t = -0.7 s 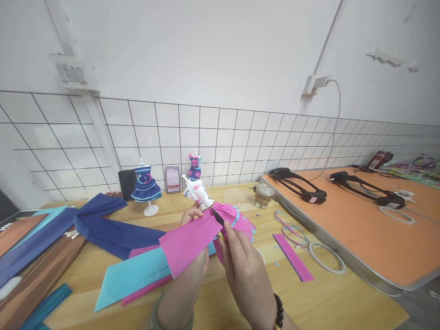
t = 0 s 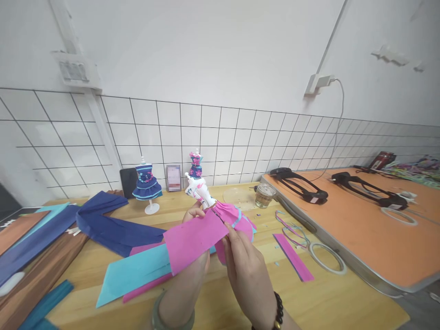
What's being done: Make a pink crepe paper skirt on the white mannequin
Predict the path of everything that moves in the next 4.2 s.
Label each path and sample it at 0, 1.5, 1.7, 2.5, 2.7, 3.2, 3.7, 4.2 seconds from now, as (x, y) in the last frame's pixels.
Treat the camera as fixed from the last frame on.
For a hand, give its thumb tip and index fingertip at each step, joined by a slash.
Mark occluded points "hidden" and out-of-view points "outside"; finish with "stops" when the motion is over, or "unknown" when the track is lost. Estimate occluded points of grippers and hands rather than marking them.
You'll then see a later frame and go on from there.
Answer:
white mannequin with pink skirt: (221, 211) hidden (214, 220) (225, 229) (235, 236) (238, 237) (252, 240) (250, 240)
black and yellow thread snips: (222, 222) (238, 228) (231, 237) (256, 255) (273, 258) stops
short piece of pink crepe paper: (192, 240) hidden (170, 265) (145, 248) stops
right hand: (226, 242)/(221, 227) (231, 236)/(233, 216) (217, 243)/(219, 226) (258, 244)/(258, 237) (252, 229)/(252, 210) (244, 228)/(245, 211) (264, 221)/(259, 218) (261, 225)/(260, 213)

